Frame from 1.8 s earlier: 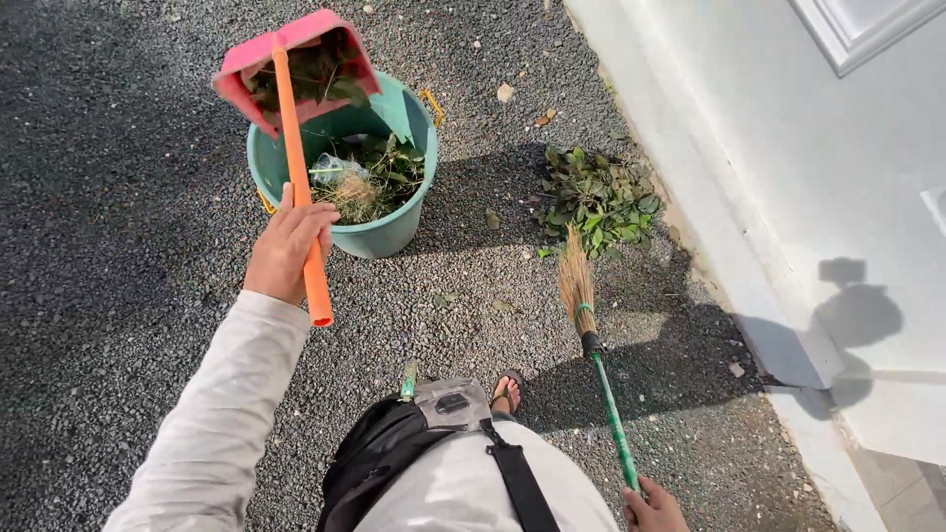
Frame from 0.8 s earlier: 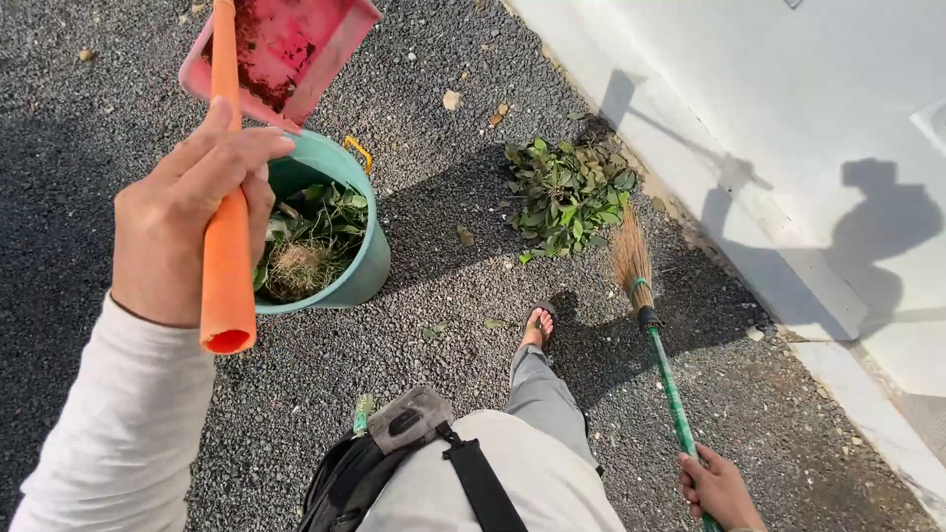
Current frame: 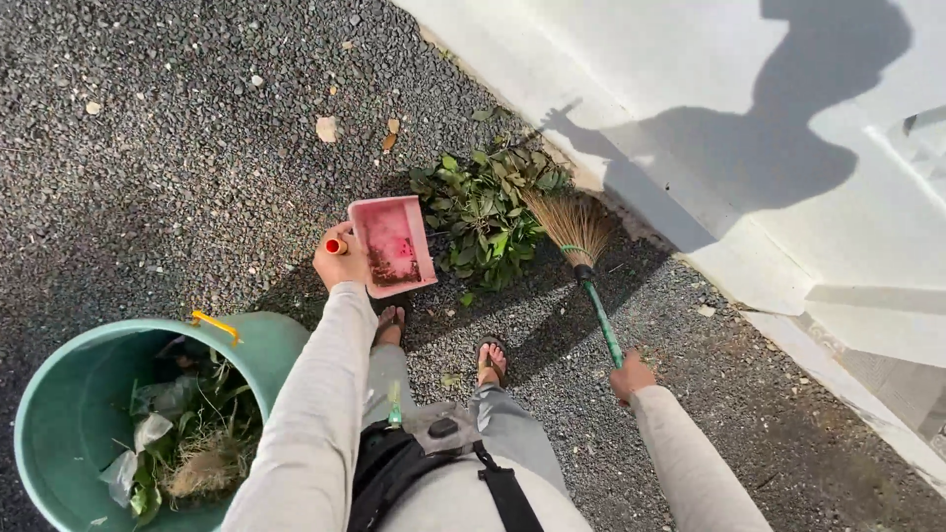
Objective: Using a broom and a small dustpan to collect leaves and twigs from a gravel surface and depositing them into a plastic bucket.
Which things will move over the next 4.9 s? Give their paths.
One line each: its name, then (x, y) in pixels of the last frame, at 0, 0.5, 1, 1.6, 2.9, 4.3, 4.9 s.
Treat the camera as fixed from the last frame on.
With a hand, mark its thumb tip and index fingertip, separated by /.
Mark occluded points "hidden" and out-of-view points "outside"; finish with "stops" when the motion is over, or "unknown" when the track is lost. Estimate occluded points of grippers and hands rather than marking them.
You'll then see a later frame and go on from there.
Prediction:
pink dustpan with long orange handle: (386, 244) (381, 223) (363, 244) (357, 235) outside outside outside
stick broom with green handle: (584, 273) (499, 269) (444, 310) (475, 225) (383, 427) outside outside
pile of green leaves and twigs: (485, 211) (458, 179) (407, 181) (408, 220) (187, 253) (175, 399) (175, 399)
left hand: (344, 232)/(352, 223) (362, 237)/(370, 235) (356, 240)/(366, 238) (346, 251)/(349, 254) outside outside outside
right hand: (615, 367)/(625, 356) (550, 363)/(558, 353) (507, 447)/(513, 421) (527, 322)/(524, 314) outside outside outside

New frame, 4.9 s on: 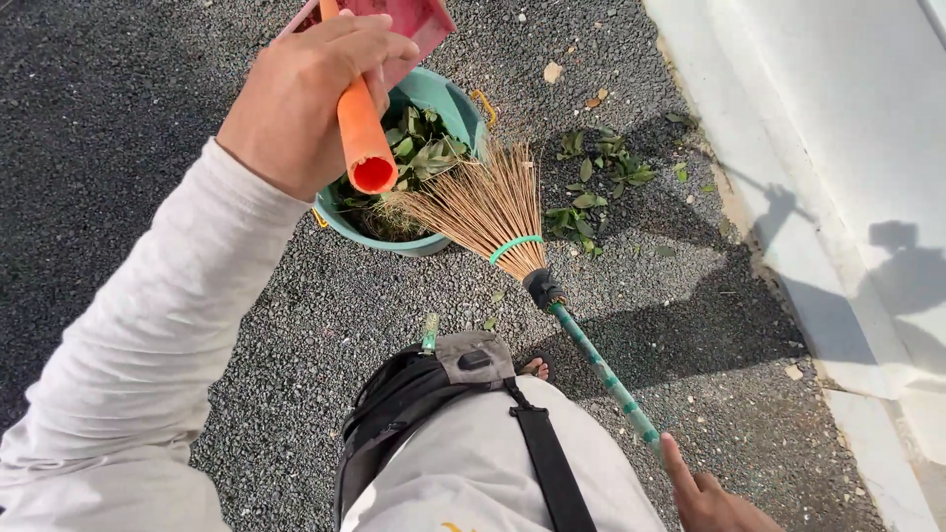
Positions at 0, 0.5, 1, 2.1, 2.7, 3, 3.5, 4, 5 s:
pink dustpan with long orange handle: (370, 18) (443, 110) (336, 39) (593, 163) (532, 211) (530, 221) (529, 226) (520, 219) (522, 213)
stick broom with green handle: (544, 290) (530, 286) hidden (713, 142) (684, 199) (620, 241) (671, 180) (601, 273) (630, 231)
left hand: (398, 65)/(412, 60) (449, 169)/(470, 144) (361, 106)/(398, 78) (563, 168)/(563, 163) (520, 227)/(526, 224) (518, 233)/(524, 231) (506, 232)/(511, 233) (508, 229)/(514, 230) (519, 227)/(521, 232)
right hand: (665, 510)/(661, 439) (651, 514)/(643, 431) unknown

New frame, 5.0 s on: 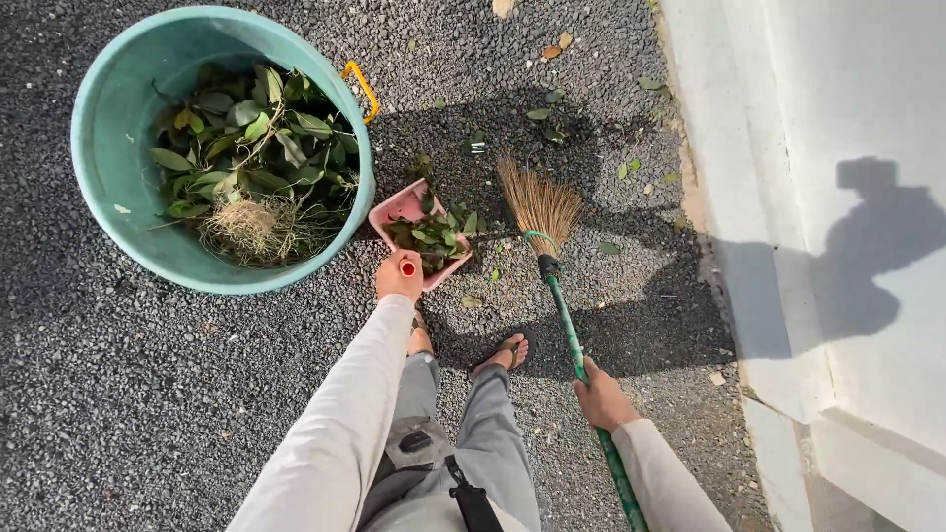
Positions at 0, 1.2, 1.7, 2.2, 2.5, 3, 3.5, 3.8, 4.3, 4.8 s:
pink dustpan with long orange handle: (418, 236) (429, 281) (376, 333) (339, 342) (335, 345) (383, 295) (408, 289) (399, 293) (381, 283) (367, 285)
stick broom with green handle: (550, 270) (648, 320) (534, 402) (412, 443) (388, 448) (542, 303) (590, 300) (573, 275) (551, 188) (517, 311)
left hand: (411, 256)/(416, 260) (403, 277)/(402, 282) (342, 330)/(348, 343) (314, 349)/(315, 357) (306, 346)/(312, 353) (366, 312)/(370, 317) (375, 300)/(382, 305) (386, 301)/(392, 304) (367, 300)/(372, 306) (368, 299)/(372, 301)
right hand: (575, 387)/(583, 363) (639, 430)/(647, 412) outside outside outside (574, 416)/(578, 395) (662, 447)/(660, 409) (628, 377)/(621, 351) (606, 302)/(606, 272) (625, 441)/(616, 400)

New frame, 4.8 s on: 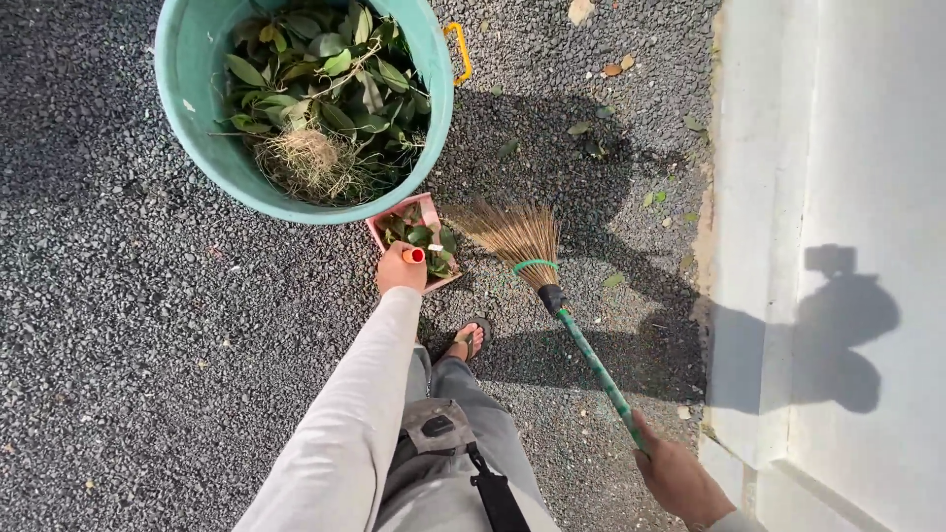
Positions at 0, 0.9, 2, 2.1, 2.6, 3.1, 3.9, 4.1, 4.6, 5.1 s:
pink dustpan with long orange handle: (414, 241) (407, 238) (425, 255) (434, 260) (566, 282) (589, 275) (589, 138) (597, 123) (597, 104) (587, 124)
stick broom with green handle: (553, 300) (493, 332) (512, 332) (519, 351) (675, 368) (687, 374) (698, 227) (714, 195) (673, 182) (721, 166)
left hand: (412, 254)/(415, 257) (411, 262)/(414, 265) (395, 253)/(396, 264) (398, 260)/(405, 266) (542, 278)/(535, 291) (576, 267)/(566, 276) (564, 130)/(558, 139) (568, 105)/(564, 117) (590, 103)/(584, 115) (573, 123)/(565, 137)
right hand: (635, 441)/(630, 402) (554, 470)/(554, 435) (561, 475)/(556, 433) (570, 502)/(573, 461) (660, 471)/(658, 459) (674, 494)/(679, 471) (701, 354)/(700, 339) (724, 343)/(722, 322) (708, 323)/(704, 299) (765, 289)/(753, 284)

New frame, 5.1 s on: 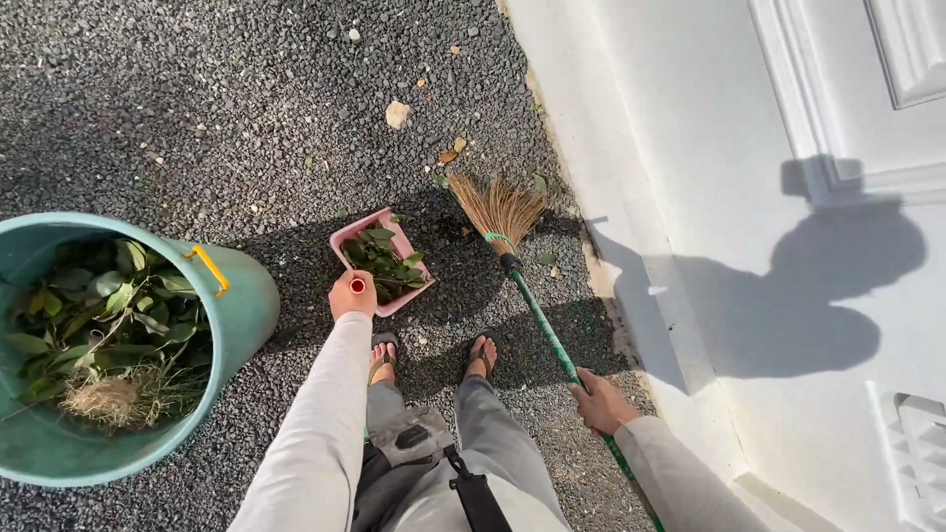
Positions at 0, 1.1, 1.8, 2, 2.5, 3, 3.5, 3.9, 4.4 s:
pink dustpan with long orange handle: (380, 262) (400, 301) (375, 323) (366, 331) (328, 329) (322, 329) (324, 336) (325, 346) (343, 381)
stick broom with green handle: (511, 266) (575, 296) (478, 265) (472, 321) (414, 274) (419, 225) (435, 270) (439, 343) (535, 272)
left hand: (361, 269)/(363, 279) (373, 310)/(379, 319) (352, 348)/(359, 353) (342, 362)/(352, 361) (325, 352)/(330, 350) (336, 349)/(334, 347) (332, 354)/(334, 350) (330, 382)/(330, 370) (260, 434)/(270, 429)
right hand: (578, 384)/(578, 371) (640, 427)/(636, 404) (587, 351)/(581, 325) (636, 403)/(623, 376) (551, 333)/(534, 304) (544, 314)/(538, 285) (592, 359)/(578, 323) (621, 406)/(595, 370) (687, 390)/(689, 348)

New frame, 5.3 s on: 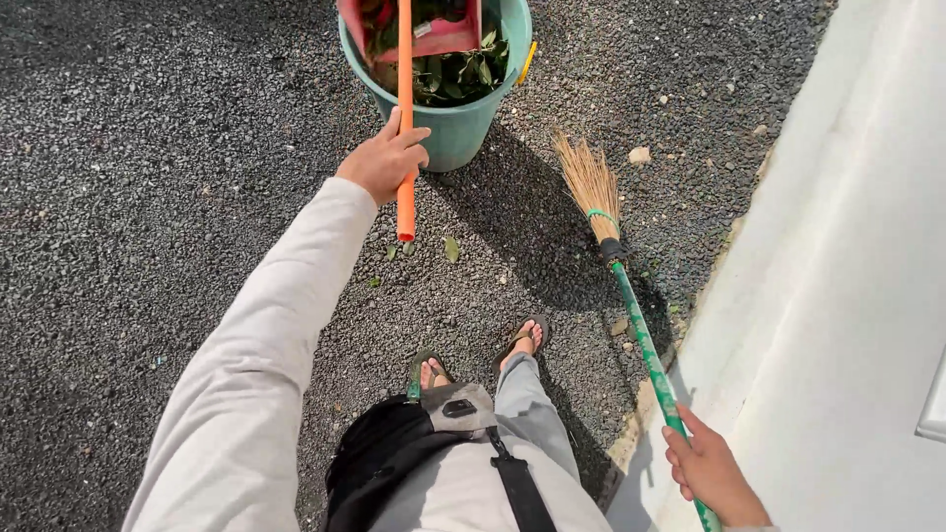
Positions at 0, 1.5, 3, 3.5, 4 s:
pink dustpan with long orange handle: (408, 30) (323, 333) (301, 329) (311, 328) (319, 334)
stick broom with green handle: (612, 253) (505, 276) (385, 355) (429, 304) (436, 367)
left hand: (401, 164)/(419, 159) (293, 350)/(303, 337) (303, 343)/(304, 336) (316, 346)/(314, 343) (322, 351)/(321, 348)
right hand: (665, 428)/(679, 401) (577, 392)/(580, 370) (505, 458)/(498, 423) (520, 396)/(521, 373) (523, 482)/(526, 450)

